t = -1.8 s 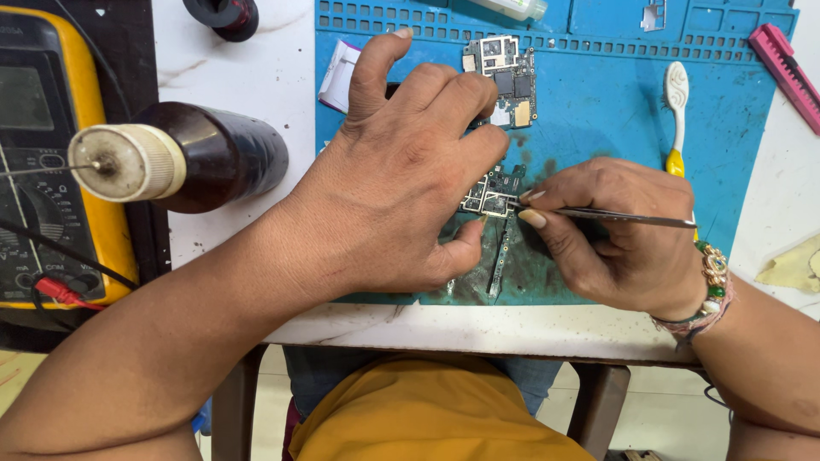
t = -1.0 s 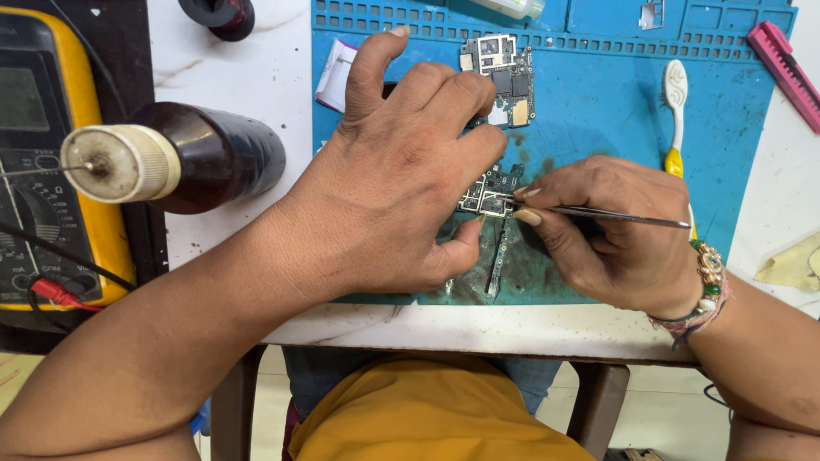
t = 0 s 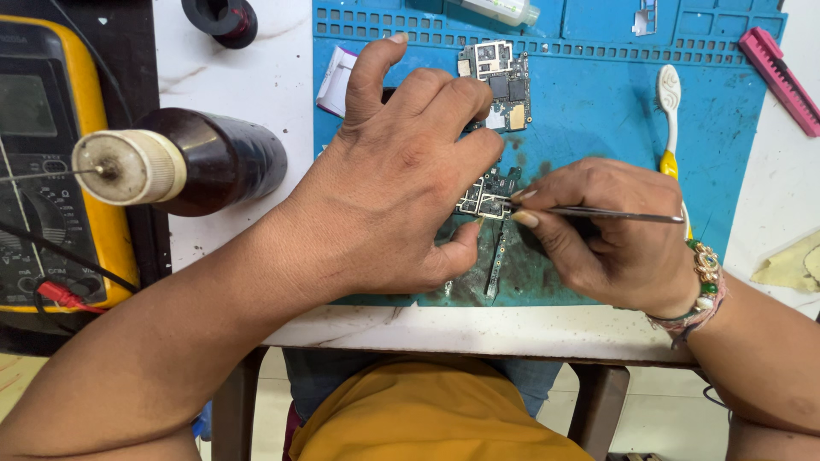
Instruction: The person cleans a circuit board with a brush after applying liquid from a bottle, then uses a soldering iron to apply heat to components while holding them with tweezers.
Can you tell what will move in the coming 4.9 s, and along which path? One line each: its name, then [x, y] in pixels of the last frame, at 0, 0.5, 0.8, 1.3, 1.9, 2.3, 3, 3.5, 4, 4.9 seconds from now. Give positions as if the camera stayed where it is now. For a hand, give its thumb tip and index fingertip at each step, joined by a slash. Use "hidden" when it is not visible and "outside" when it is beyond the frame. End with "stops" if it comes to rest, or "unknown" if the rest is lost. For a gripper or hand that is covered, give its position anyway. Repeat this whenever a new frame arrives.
curved metal tweezers: [593, 213] [593, 219] [594, 219] [596, 219] [626, 203] [610, 208] [607, 214] [596, 220] [585, 224] [587, 220]
left hand: [468, 229]/[475, 151] [470, 231]/[474, 157] [469, 229]/[473, 155] [468, 230]/[472, 157] [479, 236]/[473, 157] [458, 248]/[468, 172] [464, 246]/[474, 159] stops
right hand: [524, 213]/[539, 201] [522, 220]/[537, 209] [523, 220]/[536, 209] [526, 219]/[535, 209] [575, 174]/[585, 153] [564, 174]/[579, 151] [554, 183]/[557, 161] [537, 209]/[538, 192] [535, 217]/[532, 199] [536, 210]/[535, 193]

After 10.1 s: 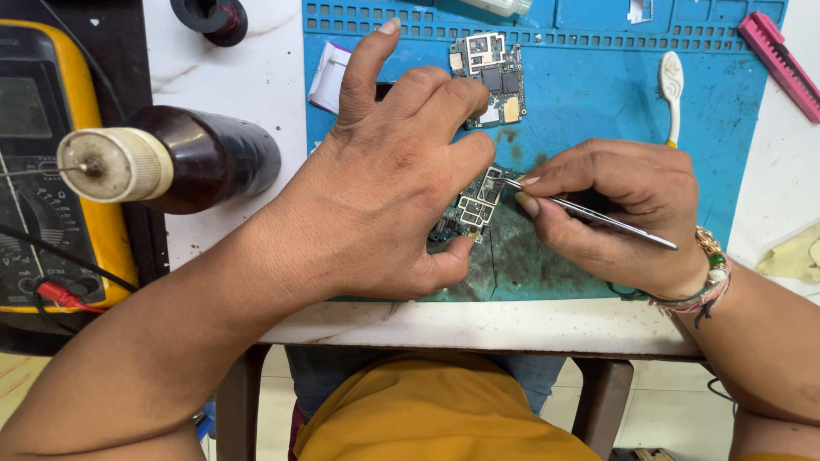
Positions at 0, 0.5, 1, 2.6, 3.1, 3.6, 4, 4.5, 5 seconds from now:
curved metal tweezers: [591, 214] [590, 219] [590, 219] [584, 226] [579, 226] stops
right hand: [537, 204]/[537, 190] [535, 207]/[537, 193] [536, 211]/[533, 195] [530, 218]/[527, 200] [529, 222]/[524, 203] [527, 223]/[523, 205] stops

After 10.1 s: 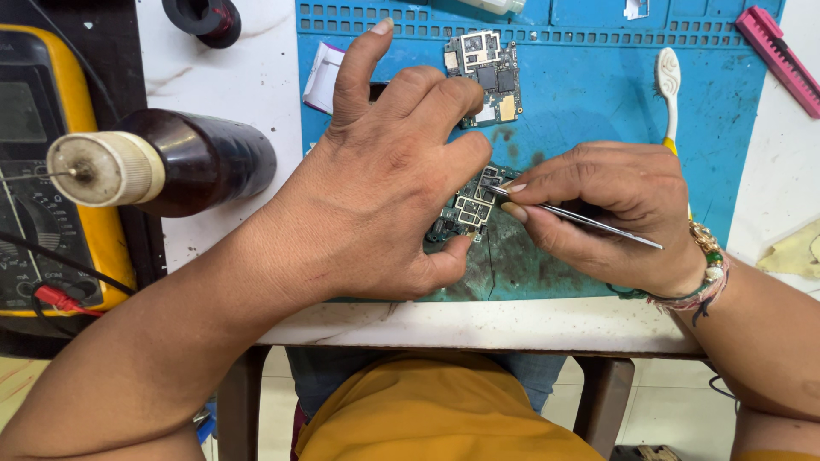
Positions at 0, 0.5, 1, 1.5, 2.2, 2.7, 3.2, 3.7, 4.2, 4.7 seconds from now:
curved metal tweezers: [577, 218] [578, 217] [578, 218] [601, 212] [617, 170] [619, 177] [518, 455] [564, 369] [668, 285] [648, 150]
green L-shaped circuit board: [477, 201] [476, 201] [475, 201] [476, 203] [479, 220] stops
black and yellow hot-air soldering gun: hidden hidden hidden hidden hidden outside [378, 293] [595, 337] [501, 405] [336, 169]
left hand: [465, 245]/[464, 160] [463, 244]/[462, 159] [462, 244]/[460, 161] [459, 244]/[460, 161] [335, 353]/[308, 348] outside [324, 426]/[266, 423] outside outside/[392, 423] unknown
right hand: [528, 213]/[521, 194] [526, 212]/[522, 194] [527, 212]/[522, 193] [540, 199]/[548, 186] [554, 147]/[559, 138] [566, 153]/[547, 124] [503, 427]/outside [534, 373]/[539, 407] [592, 345]/[616, 318] [605, 133]/[604, 90]

